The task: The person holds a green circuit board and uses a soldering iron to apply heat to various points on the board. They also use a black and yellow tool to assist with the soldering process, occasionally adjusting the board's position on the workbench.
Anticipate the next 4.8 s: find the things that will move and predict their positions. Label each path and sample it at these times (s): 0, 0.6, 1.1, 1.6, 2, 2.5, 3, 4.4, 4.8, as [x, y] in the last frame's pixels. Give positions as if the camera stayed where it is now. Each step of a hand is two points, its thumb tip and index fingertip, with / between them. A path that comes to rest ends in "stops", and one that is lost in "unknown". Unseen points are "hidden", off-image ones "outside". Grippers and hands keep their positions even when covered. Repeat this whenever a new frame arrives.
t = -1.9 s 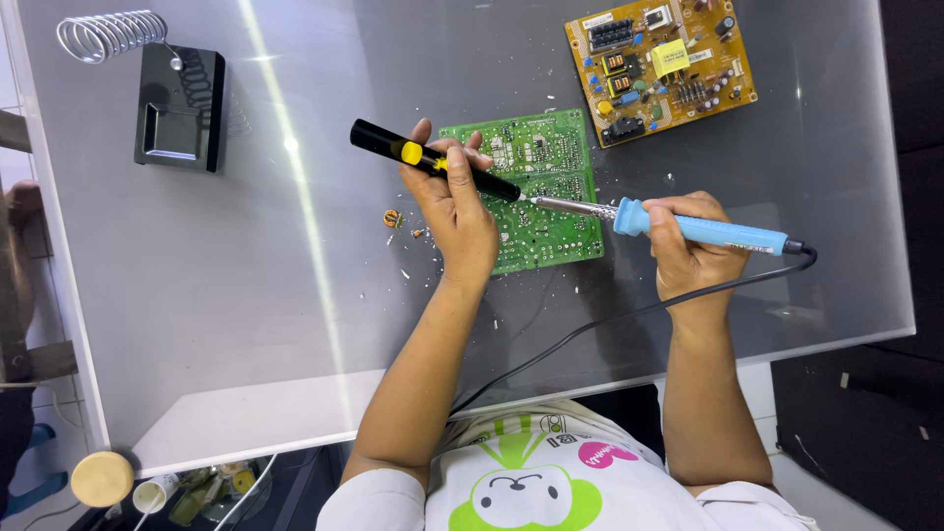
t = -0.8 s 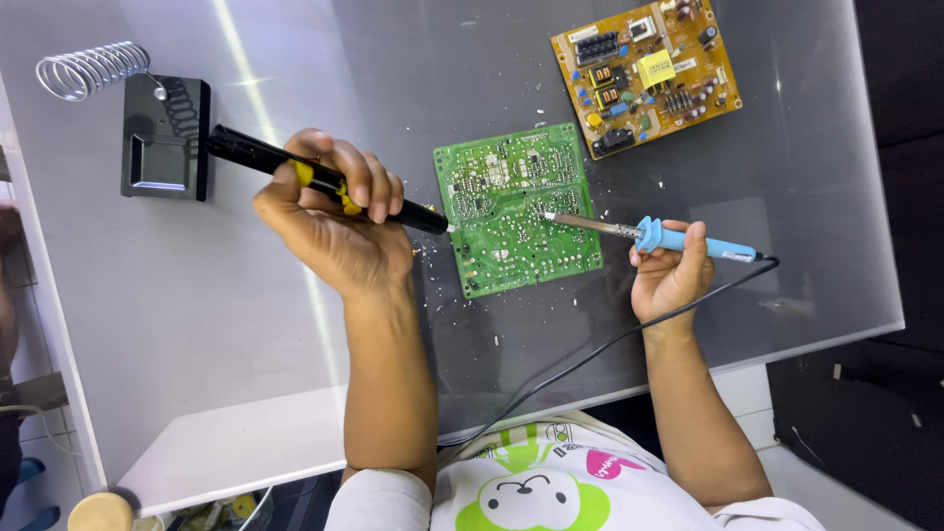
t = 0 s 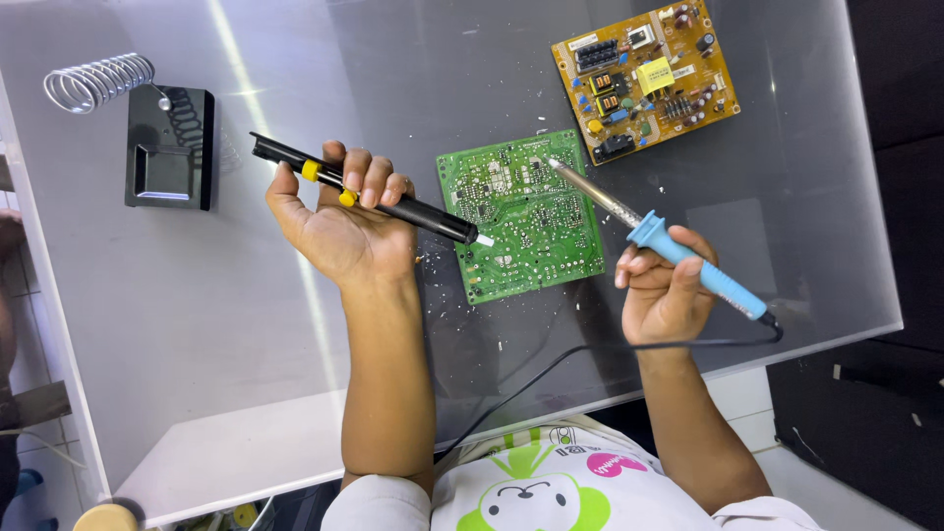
blue-handled soldering iron: [659, 239] [653, 268] [647, 264] [644, 261] [640, 253] [636, 253] [679, 250] [645, 238] [645, 241]
black and yellow desoldering pump: [369, 195] [419, 156] [431, 156] [436, 159] [441, 159] [445, 161] [468, 159] [388, 218] [392, 227]
left hand: [283, 169]/[331, 152] [445, 147]/[415, 116] [456, 147]/[433, 114] [464, 151]/[435, 117] [469, 154]/[440, 119] [473, 155]/[445, 122] [491, 156]/[479, 121] [406, 201]/[369, 182] [405, 211]/[362, 188]
right hand: [702, 263]/[678, 232] [689, 264]/[657, 250] [680, 260]/[649, 254] [676, 255]/[644, 246] [648, 240]/[634, 236] [635, 240]/[624, 241] [712, 242]/[687, 234] [677, 223]/[647, 221] [678, 227]/[647, 223]

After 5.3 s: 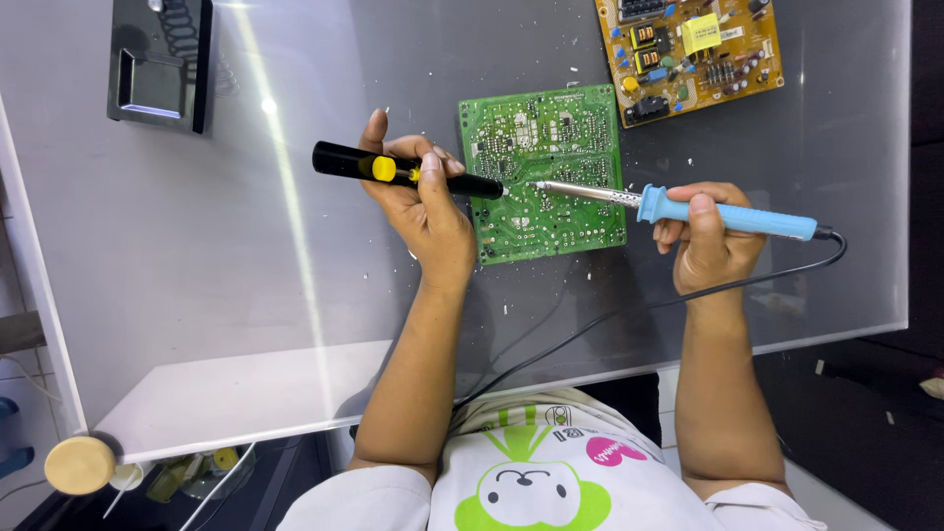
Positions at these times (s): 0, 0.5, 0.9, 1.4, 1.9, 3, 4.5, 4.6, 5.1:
blue-handled soldering iron: [673, 208] [679, 176] [675, 177] [673, 175] [672, 176] [676, 158] [655, 236] [654, 237] [695, 247]
black and yellow desoldering pump: [410, 173] [414, 171] [409, 171] [409, 174] [408, 175] [408, 176] [436, 176] [438, 177] [500, 162]
left hand: [428, 157]/[375, 127] [428, 157]/[372, 119] [427, 153]/[363, 121] [426, 153]/[363, 122] [426, 154]/[363, 122] [425, 157]/[363, 124] [460, 157]/[390, 126] [463, 157]/[393, 126] [522, 154]/[496, 105]
right hand: [697, 194]/[674, 194] [694, 158]/[676, 166] [711, 157]/[676, 162] [707, 153]/[672, 161] [708, 153]/[674, 161] [696, 134]/[675, 147] [678, 234]/[663, 231] [677, 238]/[662, 232] [745, 257]/[713, 241]

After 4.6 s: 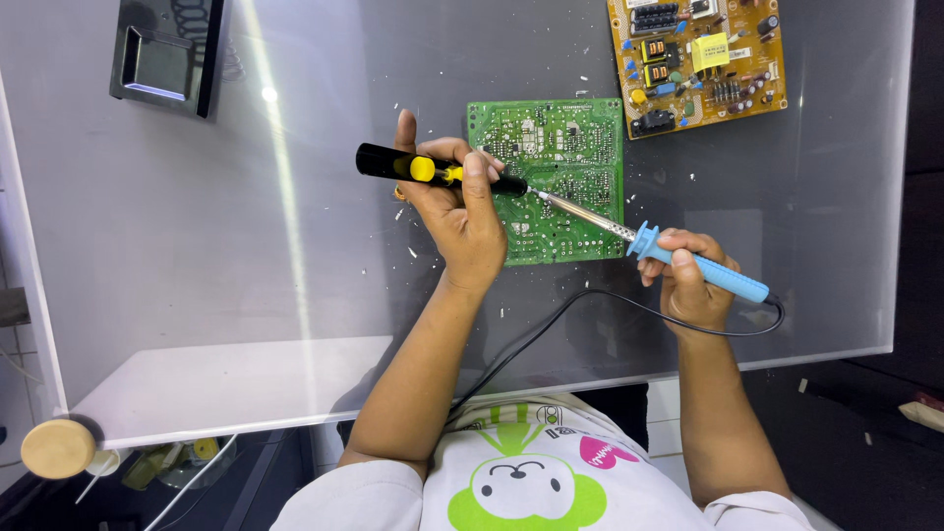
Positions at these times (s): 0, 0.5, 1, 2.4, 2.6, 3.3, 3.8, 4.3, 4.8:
blue-handled soldering iron: [653, 246] [693, 259] [706, 254] [675, 221] [677, 219] [676, 221] [664, 233] [653, 242] [695, 237]
black and yellow desoldering pump: [445, 174] [509, 164] [403, 134] [435, 136] [435, 134] [437, 138] [441, 139] [473, 105] [512, 116]
left hand: [472, 156]/[404, 120] [531, 156]/[510, 106] [360, 100]/[429, 125] [462, 122]/[413, 92] [462, 122]/[415, 91] [460, 122]/[411, 89] [463, 122]/[409, 88] [501, 93]/[453, 49] [543, 114]/[512, 64]
right hand: [677, 249]/[662, 242] [742, 272]/[711, 254] [757, 261]/[722, 249] [724, 223]/[687, 208] [726, 220]/[688, 206] [722, 219]/[686, 206] [694, 233]/[673, 224] [680, 248]/[662, 240] [736, 248]/[706, 236]

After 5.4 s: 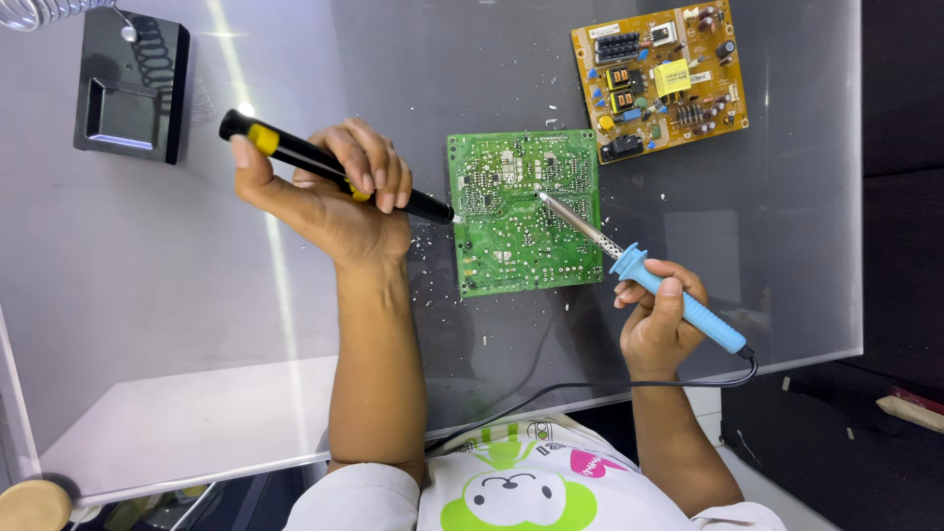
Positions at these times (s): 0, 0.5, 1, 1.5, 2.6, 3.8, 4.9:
blue-handled soldering iron: [640, 271] [634, 268] [635, 266] [642, 256] [667, 262] [642, 262] [645, 261]
black and yellow desoldering pump: [341, 171] [354, 161] [391, 154] [398, 145] [488, 160] [357, 151] [422, 188]
left hand: [240, 158]/[361, 189] [312, 142]/[336, 134] [399, 127]/[397, 121] [420, 130]/[399, 108] [515, 156]/[487, 113] [346, 113]/[347, 101] [460, 169]/[445, 133]
right hand: [673, 277]/[651, 263] [662, 278]/[644, 261] [666, 273]/[647, 259] [668, 256]/[646, 246] [700, 270]/[680, 259] [673, 269]/[651, 253] [677, 263]/[653, 250]

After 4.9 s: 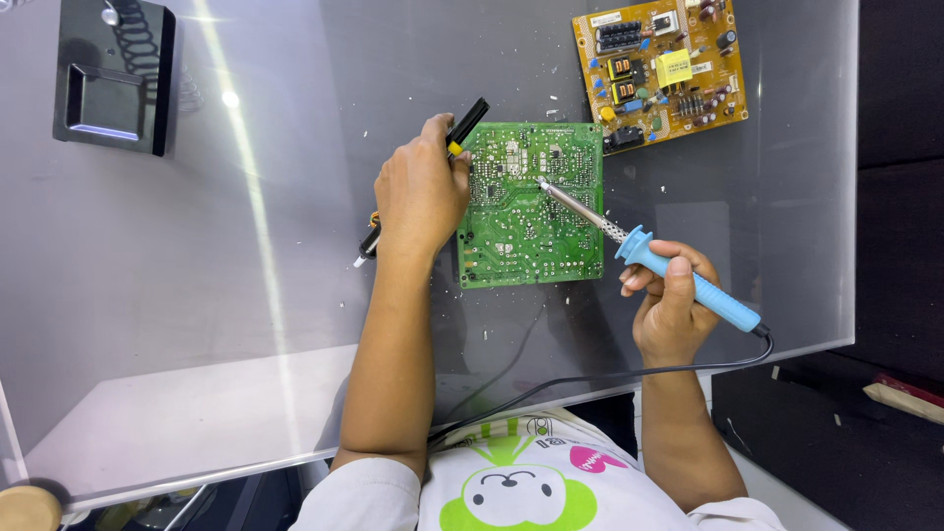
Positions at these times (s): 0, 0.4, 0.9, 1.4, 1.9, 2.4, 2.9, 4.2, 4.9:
blue-handled soldering iron: [647, 255] [648, 254] [656, 236] [667, 227] [657, 242] [653, 240] [646, 243] [638, 255] [634, 253]
black and yellow desoldering pump: [422, 181] [420, 182] [419, 179] [421, 176] [414, 133] [424, 115] [448, 126] [344, 156] [401, 150]
left hand: [460, 162]/[444, 126] [461, 161]/[445, 126] [457, 165]/[449, 125] [461, 163]/[450, 124] [443, 126]/[414, 80] [465, 109]/[399, 37] [483, 114]/[422, 53] [280, 123]/[353, 120] [437, 108]/[412, 83]
right hand: [680, 257]/[656, 244] [679, 257]/[654, 244] [671, 225]/[655, 220] [667, 216]/[656, 212] [698, 240]/[664, 230] [694, 237]/[659, 230] [680, 242]/[651, 235] [668, 259]/[645, 248] [664, 256]/[640, 244]

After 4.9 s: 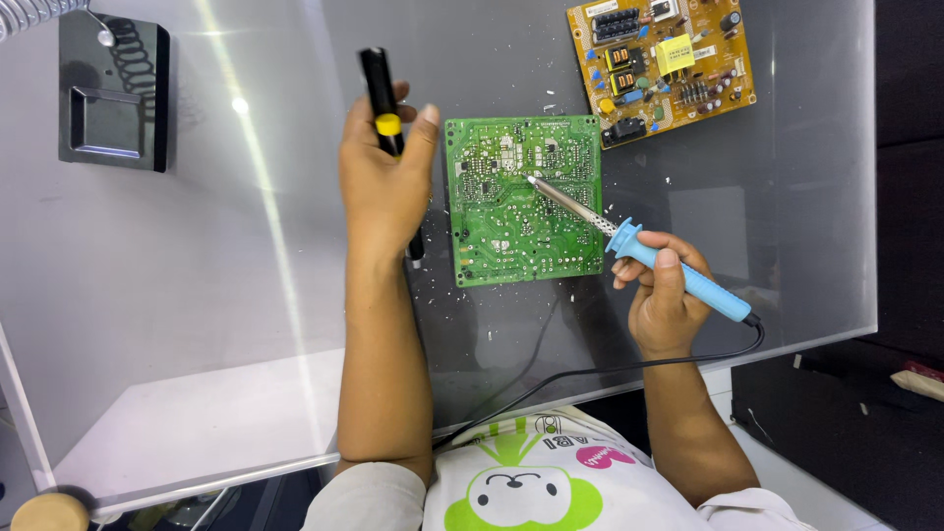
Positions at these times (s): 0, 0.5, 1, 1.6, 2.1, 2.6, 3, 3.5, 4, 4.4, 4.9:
blue-handled soldering iron: [637, 249] [636, 249] [629, 250] [629, 254] [653, 250] [637, 260] [631, 258] [611, 265] [566, 247] [566, 244] [623, 250]
black and yellow desoldering pump: [394, 156] [430, 168] [389, 149] [413, 127] [447, 131] [346, 177] [321, 169] [362, 133] [381, 185] [383, 188] [374, 182]
green circuit board: [524, 199] [526, 199] [526, 201] [526, 201] [526, 201] [526, 201] [526, 201] [526, 201] [526, 201] [529, 203] [555, 219]
left hand: [427, 112]/[403, 88] [454, 138]/[446, 146] [415, 112]/[395, 92] [438, 111]/[375, 60] [476, 120]/[425, 63] [260, 155]/[382, 189] [284, 146]/[267, 91] [384, 123]/[305, 59] [392, 146]/[338, 116] [404, 158]/[351, 124] [396, 135]/[370, 132]
right hand: [668, 252]/[643, 240] [648, 249]/[631, 238] [639, 251]/[621, 245] [640, 256]/[621, 248] [683, 255]/[659, 244] [661, 264]/[640, 254] [655, 264]/[633, 252] [605, 293]/[611, 276] [544, 282]/[552, 268] [546, 274]/[550, 263] [581, 278]/[609, 276]

